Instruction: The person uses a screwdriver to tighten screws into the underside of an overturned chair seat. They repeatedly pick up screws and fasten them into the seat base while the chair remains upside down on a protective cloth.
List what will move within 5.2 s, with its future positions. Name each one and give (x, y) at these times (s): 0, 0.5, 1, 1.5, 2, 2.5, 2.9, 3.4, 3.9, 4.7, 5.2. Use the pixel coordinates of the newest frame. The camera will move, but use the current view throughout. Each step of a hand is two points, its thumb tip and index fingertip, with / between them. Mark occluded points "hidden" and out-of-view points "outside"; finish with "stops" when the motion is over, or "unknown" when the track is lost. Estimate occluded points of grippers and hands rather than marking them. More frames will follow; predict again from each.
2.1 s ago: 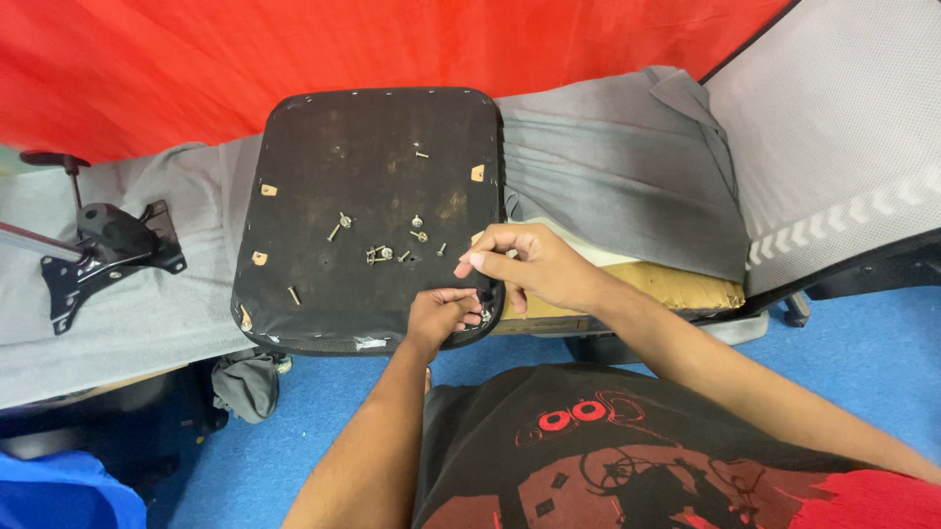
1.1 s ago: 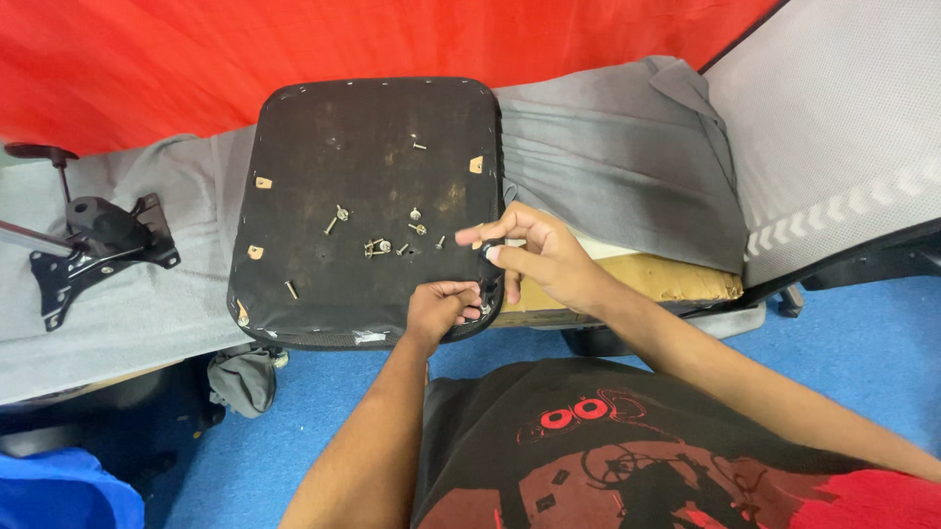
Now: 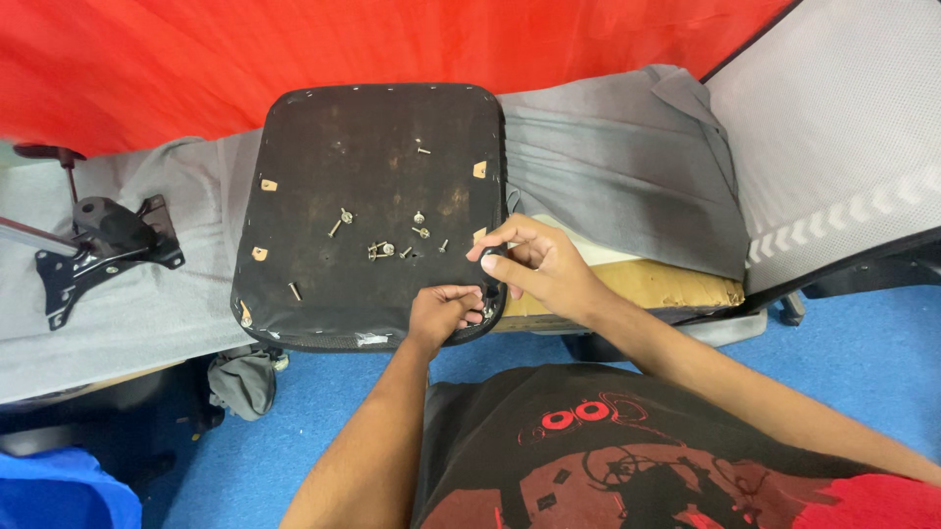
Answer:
black-handled screwdriver: (490, 264) (492, 257) (489, 252) (486, 239) (478, 248) (473, 252) (460, 249) (450, 232) (454, 232) (474, 235) (471, 249)
left hand: (476, 296)/(481, 292) (474, 293)/(479, 288) (478, 295)/(482, 291) (488, 308)/(487, 299) (487, 307)/(484, 301) (488, 301)/(480, 285) (484, 297)/(490, 287) (479, 301)/(482, 294) (472, 305)/(470, 290) (496, 305)/(483, 294) (499, 307)/(487, 296)
right hand: (491, 261)/(483, 248) (493, 251)/(494, 242) (489, 252)/(491, 237) (480, 243)/(482, 226) (475, 248)/(467, 240) (459, 262)/(457, 245) (442, 255)/(451, 252) (429, 235)/(444, 233) (428, 229)/(439, 231) (481, 203)/(452, 231) (464, 223)/(451, 251)

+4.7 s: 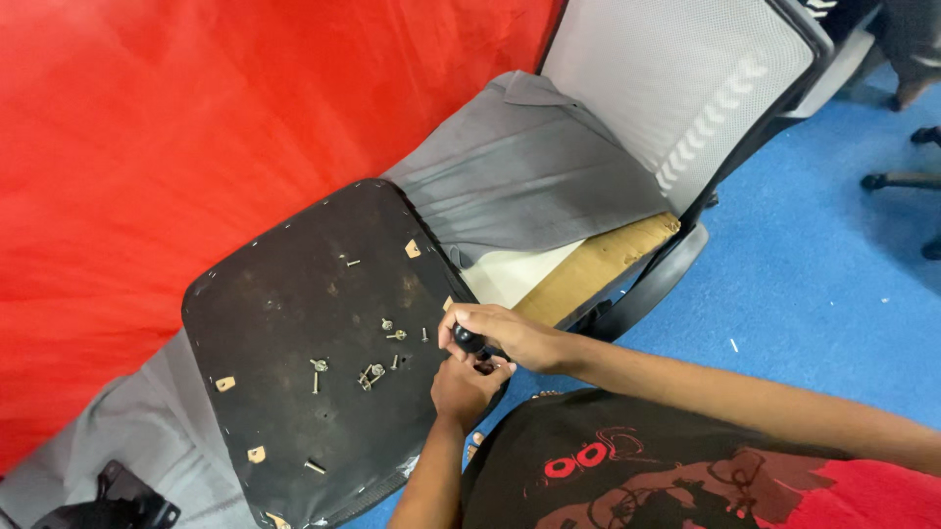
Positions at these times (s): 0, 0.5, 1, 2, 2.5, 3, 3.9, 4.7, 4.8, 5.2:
black-handled screwdriver: (470, 341) (476, 355) (487, 356) (478, 364) (480, 373) (479, 356) (477, 343) (469, 352) (472, 350) (484, 339)
right hand: (461, 311)/(447, 347) (456, 337)/(457, 367) (464, 337)/(469, 358) (450, 344)/(427, 346) (452, 349)/(447, 360) (452, 331)/(458, 346) (461, 322)/(456, 346) (446, 327)/(434, 344) (449, 317)/(445, 339) (478, 295)/(464, 332)

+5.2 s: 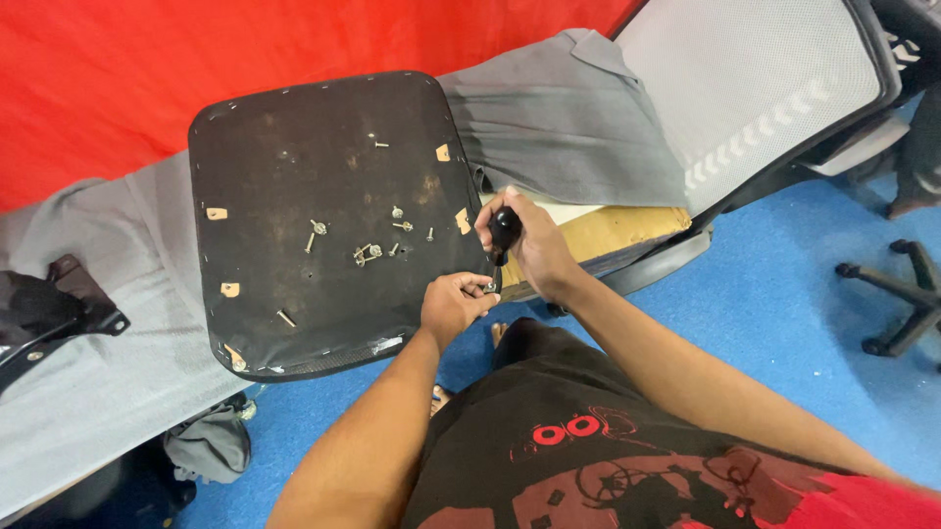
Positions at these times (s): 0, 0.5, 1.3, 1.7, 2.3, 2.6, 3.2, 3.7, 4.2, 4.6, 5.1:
black-handled screwdriver: (503, 235) (518, 238) (541, 244) (539, 246) (531, 240) (526, 250) (529, 256) (530, 246) (532, 242) (532, 239) (527, 251)
left hand: (496, 300)/(489, 281) (507, 295)/(500, 283) (519, 294)/(505, 288) (503, 300)/(504, 289) (521, 300)/(508, 292) (518, 302)/(505, 300) (511, 297)/(503, 297) (509, 301)/(503, 290) (516, 298)/(507, 292) stops
right hand: (514, 189)/(485, 223) (521, 202)/(502, 228) (534, 210)/(521, 240) (522, 220)/(526, 237) (524, 203)/(512, 242) (518, 229)/(519, 239) (517, 237)/(512, 258) (513, 238)/(516, 237) (529, 212)/(514, 238) (525, 211)/(509, 224) (519, 222)/(506, 250)

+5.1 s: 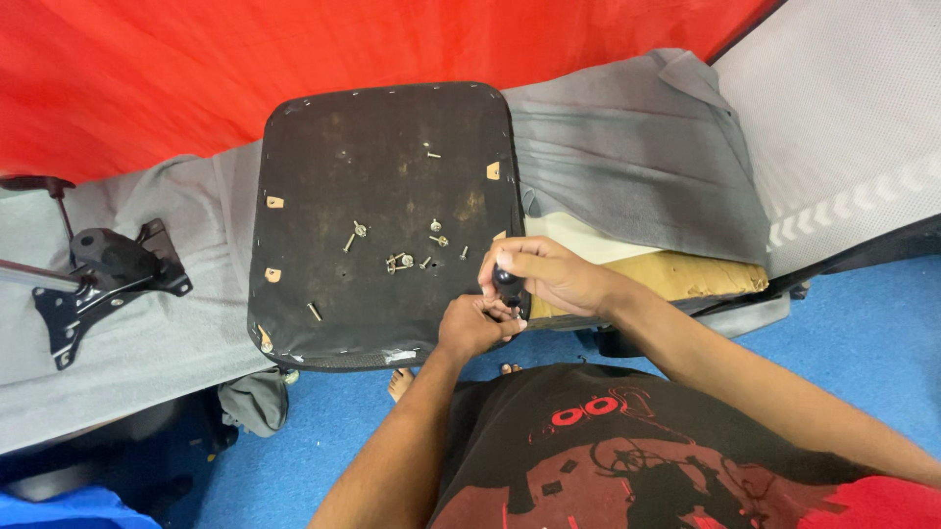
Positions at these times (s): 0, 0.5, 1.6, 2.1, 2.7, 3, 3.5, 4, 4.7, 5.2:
black-handled screwdriver: (509, 285) (505, 283) (515, 280) (529, 276) (522, 284) (519, 293) (518, 301) (514, 304) (527, 292) (524, 292)
right hand: (504, 255)/(490, 280) (500, 262)/(487, 252) (503, 256)/(492, 286) (517, 257)/(513, 296) (505, 269)/(504, 303) (499, 279)/(503, 299) (508, 299)/(504, 306) (488, 296)/(493, 301) (517, 276)/(511, 286) (516, 277)/(511, 290)

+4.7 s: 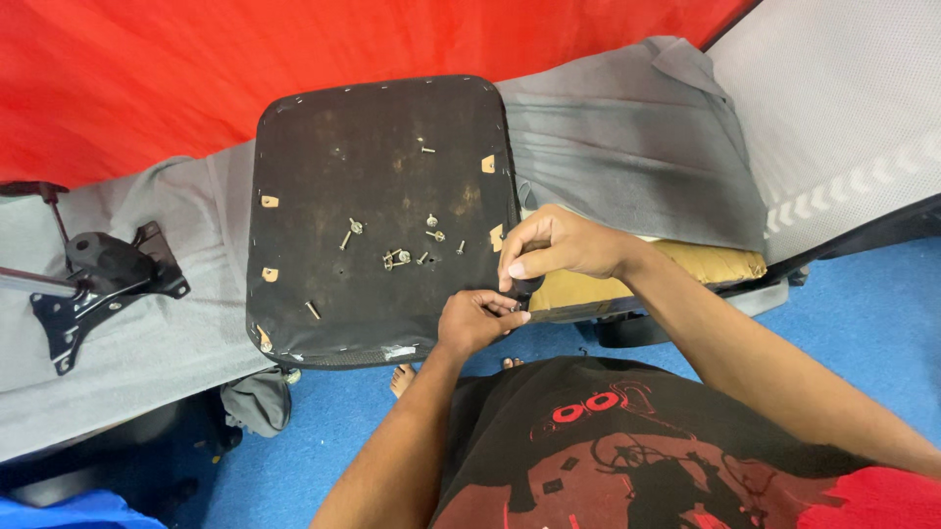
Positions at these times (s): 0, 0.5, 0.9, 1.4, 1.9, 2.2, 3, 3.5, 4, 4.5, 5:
black-handled screwdriver: (525, 287) (522, 287) (517, 296) (514, 274) (519, 266) (518, 272) (514, 271) (505, 293) (499, 281) (505, 272) (505, 258)
left hand: (527, 318)/(518, 309) (522, 315)/(514, 311) (523, 318)/(510, 312) (524, 318)/(515, 314) (520, 317)/(513, 311) (518, 317)/(512, 310) (521, 321)/(513, 309) (518, 321)/(505, 327) (518, 322)/(507, 316) stops
right hand: (515, 271)/(509, 281) (513, 272)/(509, 285) (502, 292)/(510, 280) (490, 294)/(506, 275) (522, 226)/(496, 263) (510, 250)/(502, 278) (507, 244)/(496, 275) (492, 283)/(485, 299) (490, 271)/(483, 276) (504, 245)/(489, 271) (515, 216)/(489, 259)

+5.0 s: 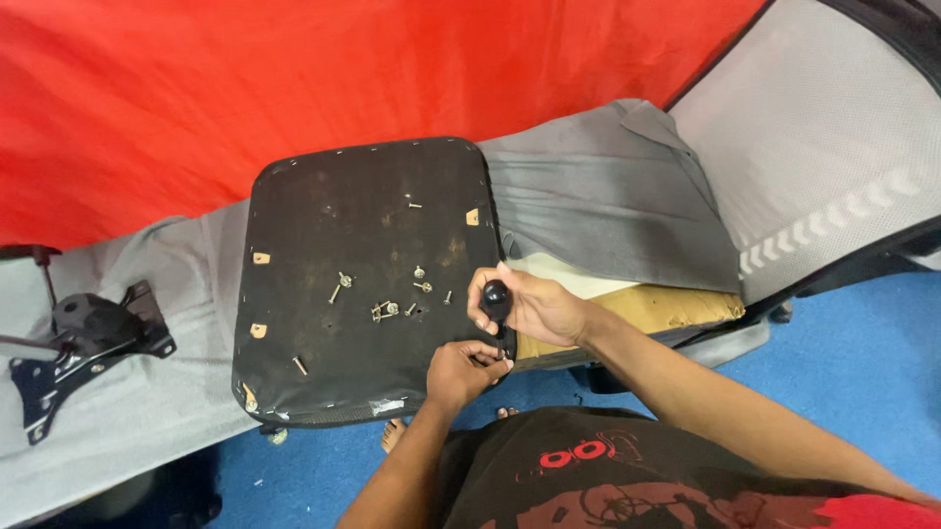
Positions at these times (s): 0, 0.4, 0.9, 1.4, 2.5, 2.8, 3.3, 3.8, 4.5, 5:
black-handled screwdriver: (497, 306) (499, 314) (498, 304) (500, 327) (506, 313) (500, 325) (498, 330) (497, 332) (506, 309) (498, 318)
right hand: (506, 266)/(482, 307) (498, 287)/(487, 314) (502, 266)/(480, 301) (492, 308)/(485, 329) (505, 278)/(489, 310) (495, 306)/(483, 321) (488, 317)/(482, 333) (490, 331)/(490, 323) (511, 271)/(490, 309) (494, 309)/(484, 311)

